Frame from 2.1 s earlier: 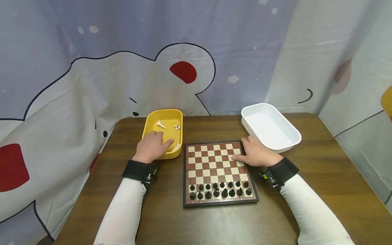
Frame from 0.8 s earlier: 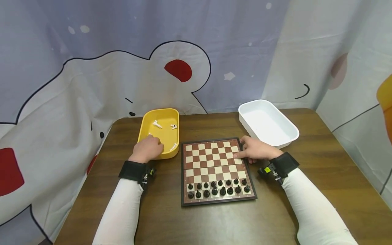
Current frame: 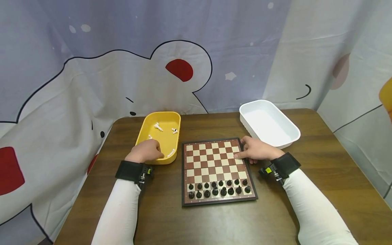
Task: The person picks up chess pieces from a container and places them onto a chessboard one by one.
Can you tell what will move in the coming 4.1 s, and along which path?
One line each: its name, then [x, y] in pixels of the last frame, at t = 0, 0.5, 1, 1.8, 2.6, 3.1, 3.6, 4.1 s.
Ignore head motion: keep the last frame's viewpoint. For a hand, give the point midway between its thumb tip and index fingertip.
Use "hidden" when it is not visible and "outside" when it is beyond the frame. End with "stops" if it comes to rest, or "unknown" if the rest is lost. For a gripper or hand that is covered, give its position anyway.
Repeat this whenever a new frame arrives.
white chess rook: hidden hidden hidden hidden [167, 138] [182, 138] [202, 139] [215, 139]
left hand: [160, 154] [160, 157] [160, 158] [164, 149] [167, 138] [182, 135] [201, 136] [214, 137]

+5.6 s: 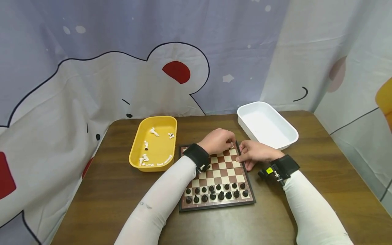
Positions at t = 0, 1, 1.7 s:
left hand: [231, 144] [214, 131] [183, 121]

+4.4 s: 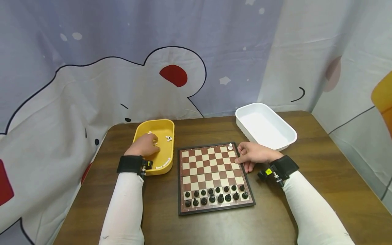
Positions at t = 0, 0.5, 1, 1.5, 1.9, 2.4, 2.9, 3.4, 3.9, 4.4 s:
tall white chess piece: hidden [154, 147] [154, 146] [155, 144] [156, 140] [159, 134] [167, 130] [179, 132] [191, 136] [201, 143]
left hand: [157, 143] [154, 146] [154, 145] [155, 143] [155, 141] [158, 136] [166, 131] [178, 132] [190, 136] [199, 143]

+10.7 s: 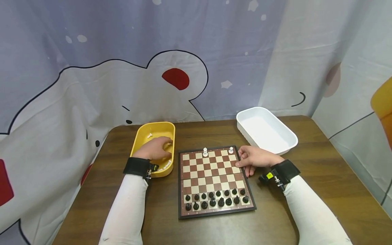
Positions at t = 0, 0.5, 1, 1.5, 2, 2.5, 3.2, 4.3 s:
white chess pawn: hidden [169, 146] [167, 147] [168, 148] [168, 146] [169, 146] [169, 140] [194, 141]
left hand: [170, 148] [169, 148] [168, 148] [167, 149] [167, 148] [168, 145] [170, 139] [192, 140]

